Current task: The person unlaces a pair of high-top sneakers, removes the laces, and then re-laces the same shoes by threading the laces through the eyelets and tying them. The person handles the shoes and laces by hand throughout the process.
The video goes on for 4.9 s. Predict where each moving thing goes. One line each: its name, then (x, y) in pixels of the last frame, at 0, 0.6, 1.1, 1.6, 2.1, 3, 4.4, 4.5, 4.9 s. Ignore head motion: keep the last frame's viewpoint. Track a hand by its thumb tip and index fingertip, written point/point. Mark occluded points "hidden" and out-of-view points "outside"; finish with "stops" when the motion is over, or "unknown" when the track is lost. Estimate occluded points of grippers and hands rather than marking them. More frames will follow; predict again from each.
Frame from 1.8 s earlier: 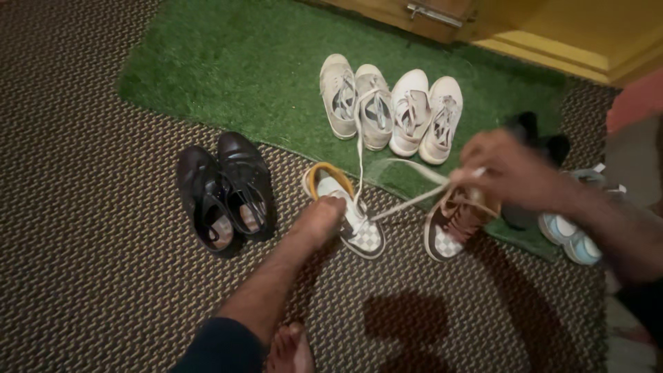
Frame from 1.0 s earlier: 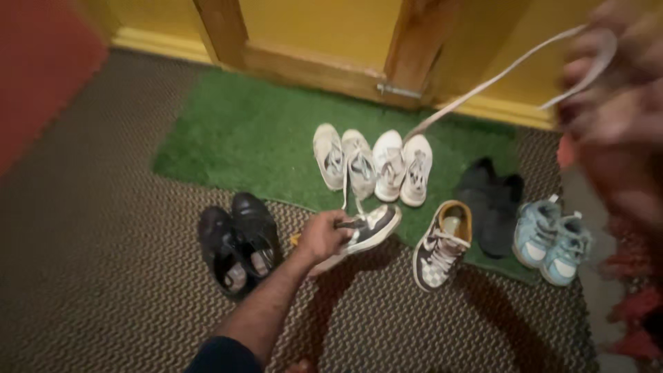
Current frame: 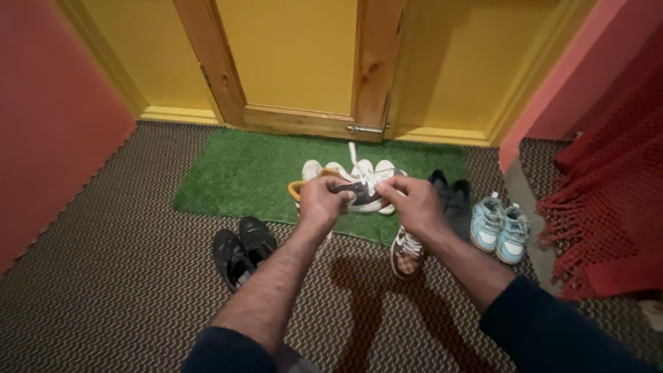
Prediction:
checkered high-top sneaker with yellow collar: (350, 194) (347, 209) (348, 212) (355, 217) (359, 225) (334, 273) (358, 238) (363, 238) (372, 218)
white shoelace: (365, 178) (366, 198) (366, 202) (378, 229) (371, 243) (443, 220) (368, 247) (371, 246) (373, 223)
left hand: (352, 194)/(348, 188) (354, 205)/(350, 202) (361, 206)/(355, 204) (359, 225)/(359, 219) (362, 237)/(365, 229) (325, 278)/(336, 273) (346, 248)/(347, 242) (352, 249)/(353, 242) (374, 226)/(361, 213)
right hand: (380, 188)/(380, 193) (375, 196)/(376, 198) (368, 202)/(374, 202) (378, 201)/(379, 213) (375, 236)/(376, 241) (530, 132)/(521, 135) (375, 217)/(385, 223) (370, 219)/(384, 222) (372, 192)/(378, 199)

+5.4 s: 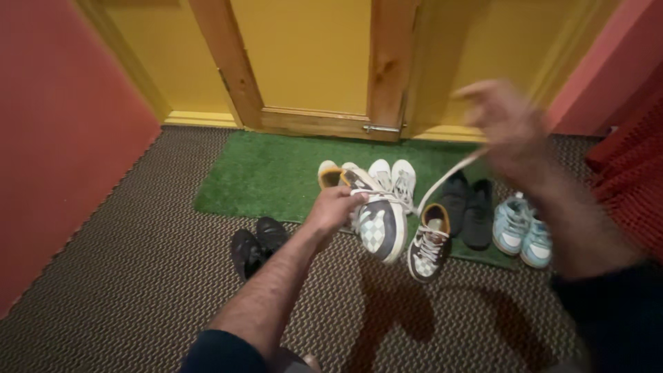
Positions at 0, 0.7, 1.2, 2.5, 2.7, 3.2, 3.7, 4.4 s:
checkered high-top sneaker with yellow collar: (369, 212) (332, 245) (349, 239) (344, 232) (344, 232) (343, 243) (344, 244) (339, 239)
white shoelace: (430, 192) (379, 224) (387, 227) (357, 221) (359, 224) (357, 250) (357, 254) (306, 261)
left hand: (363, 195)/(365, 202) (340, 241)/(334, 242) (346, 216)/(344, 221) (265, 228)/(260, 223) (282, 244)/(276, 252) (349, 250)/(350, 249) (352, 250)/(351, 249) (347, 245)/(347, 239)
right hand: (473, 118)/(454, 106) (438, 157)/(440, 178) (465, 155)/(469, 161) (450, 130)/(450, 132) (415, 145)/(415, 142) (364, 239)/(361, 239) (364, 250)/(363, 250) (344, 232)/(349, 224)

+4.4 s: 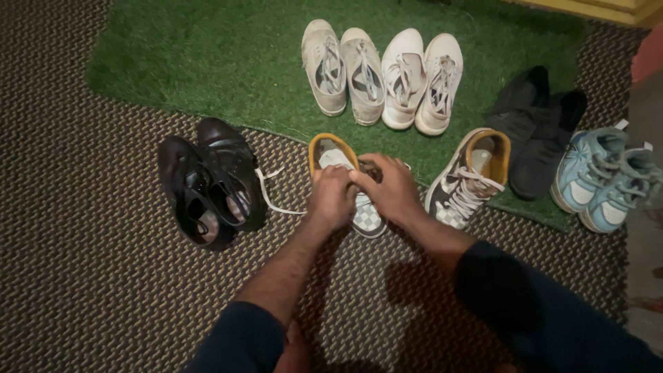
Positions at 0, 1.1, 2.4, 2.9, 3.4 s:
checkered high-top sneaker with yellow collar: (349, 185) (335, 180) stops
white shoelace: (295, 211) (294, 168) (350, 187) (370, 177) (379, 169)
left hand: (357, 188)/(359, 180) (189, 76)/(191, 88) (307, 202)/(316, 211) (321, 194)/(334, 181) (358, 210)/(360, 193)
right hand: (357, 174)/(364, 158) (367, 132)/(355, 109) (380, 157)/(389, 185) (400, 151)/(393, 140) (374, 209)/(373, 214)

